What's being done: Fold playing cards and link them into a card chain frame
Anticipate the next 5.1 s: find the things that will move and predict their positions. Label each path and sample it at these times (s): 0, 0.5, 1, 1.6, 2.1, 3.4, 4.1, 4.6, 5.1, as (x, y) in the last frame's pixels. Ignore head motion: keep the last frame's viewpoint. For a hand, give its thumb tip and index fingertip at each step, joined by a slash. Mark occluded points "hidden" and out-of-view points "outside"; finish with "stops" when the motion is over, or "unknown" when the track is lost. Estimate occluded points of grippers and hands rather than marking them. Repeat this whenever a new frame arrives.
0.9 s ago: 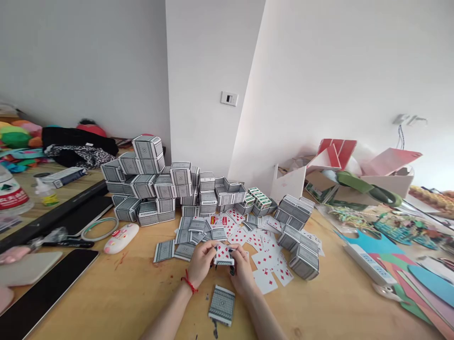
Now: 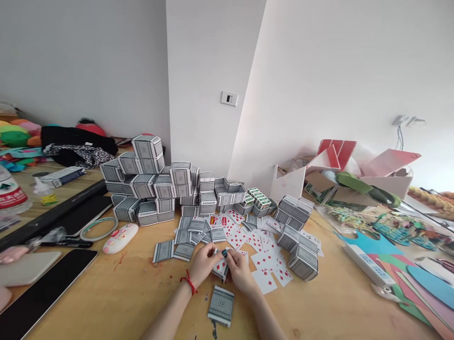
folded playing card pair: (221, 265) (221, 267) (220, 258) (222, 257) (225, 260) (228, 256) stops
left hand: (222, 252)/(220, 255) (223, 252)/(219, 263) (218, 249)/(218, 254) (219, 247)/(219, 246) (222, 253)/(222, 248) (226, 269)/(226, 260) (217, 263)/(228, 247) (219, 260)/(227, 244) (221, 261)/(230, 244)
right hand: (225, 253)/(224, 262) (226, 258)/(225, 268) (221, 258)/(223, 251) (232, 250)/(221, 251) (229, 248)/(218, 255) (235, 246)/(235, 251) (230, 251)/(230, 241) (227, 252)/(228, 244) (225, 256)/(228, 247)

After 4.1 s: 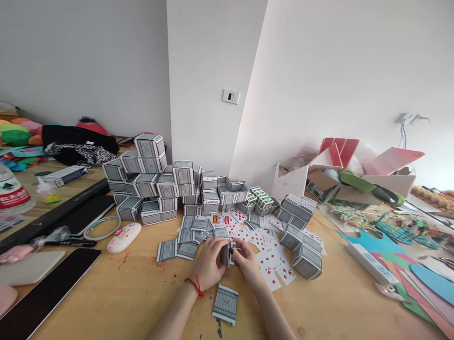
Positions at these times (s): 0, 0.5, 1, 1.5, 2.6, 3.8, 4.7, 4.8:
folded playing card pair: (228, 253) (226, 252) (229, 253) (237, 249) (230, 250) (230, 251) (226, 249) (226, 249)
left hand: (221, 262)/(231, 246) (223, 259)/(230, 243) (224, 260)/(234, 243) (227, 250)/(231, 240) (229, 265)/(229, 242) (220, 261)/(231, 242) (222, 249)/(224, 249) (222, 248)/(223, 251)
right hand: (233, 250)/(233, 240) (230, 252)/(232, 243) (229, 255)/(231, 247) (231, 256)/(238, 238) (232, 256)/(232, 237) (234, 248)/(232, 262) (229, 252)/(229, 259) (228, 253)/(227, 259)

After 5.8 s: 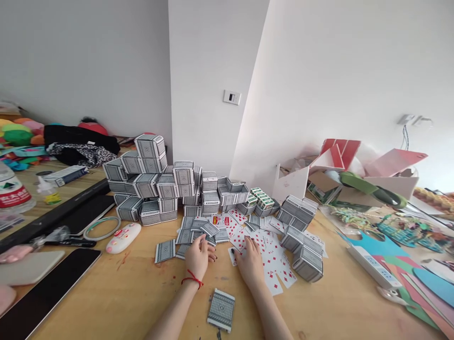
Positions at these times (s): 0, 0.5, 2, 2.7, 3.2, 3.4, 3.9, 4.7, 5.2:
pair of red diamond playing cards: (236, 255) (237, 254) (233, 243) (233, 253) (232, 251) (230, 248) (228, 249) (228, 252) (229, 254)
left hand: (206, 239)/(207, 236) (230, 266)/(238, 259) (225, 260)/(227, 236) (227, 251)/(227, 242) (229, 255)/(230, 245) (227, 252)/(228, 244) (224, 246)/(224, 245) (221, 247)/(222, 254) (221, 248)/(226, 250)
right hand: (238, 250)/(244, 236) (243, 248)/(238, 245) (256, 243)/(259, 235) (237, 258)/(236, 249) (244, 246)/(238, 252) (235, 250)/(232, 252) (236, 249)/(232, 250) (234, 250)/(232, 257) (234, 253)/(231, 259)

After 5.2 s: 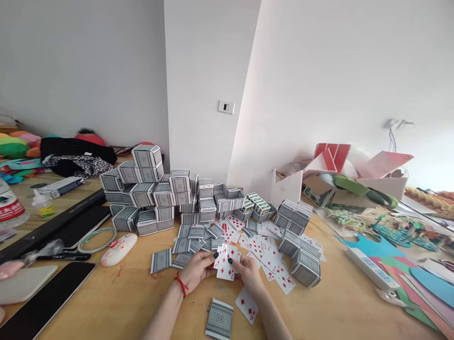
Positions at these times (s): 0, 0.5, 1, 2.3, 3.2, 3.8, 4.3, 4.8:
left hand: (219, 256)/(223, 257) (224, 258)/(228, 259) (222, 257)/(221, 267) (212, 252)/(214, 256) (217, 252)/(217, 262) (222, 259)/(224, 266) (217, 257)/(221, 252) (217, 255)/(221, 252)
right hand: (231, 260)/(229, 266) (232, 260)/(228, 263) (229, 260)/(228, 262) (230, 260)/(224, 264) (231, 257)/(227, 263) (231, 259)/(235, 274) (230, 257)/(230, 263) (231, 258)/(231, 264)

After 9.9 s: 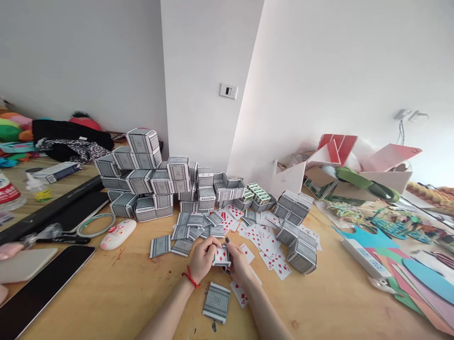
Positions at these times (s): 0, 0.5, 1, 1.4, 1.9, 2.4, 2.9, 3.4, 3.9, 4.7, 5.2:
pair of red diamond playing cards: (222, 256) (221, 256) (218, 249) (218, 248) (222, 249) (228, 250) (228, 244) (226, 246) (225, 247) (224, 248) (228, 248)
left hand: (215, 246)/(221, 251) (222, 247)/(219, 250) (213, 239)/(215, 244) (213, 242)/(219, 238) (217, 241)/(219, 238) (219, 246)/(220, 246) (221, 254)/(223, 256) (220, 256)/(223, 257) (218, 256)/(221, 258) (218, 256)/(222, 258) (222, 257)/(227, 257)
right hand: (228, 241)/(224, 249) (226, 246)/(223, 251) (223, 246)/(222, 244) (224, 247)/(222, 239) (229, 245)/(220, 245) (232, 239)/(221, 244) (234, 239)/(227, 242) unknown

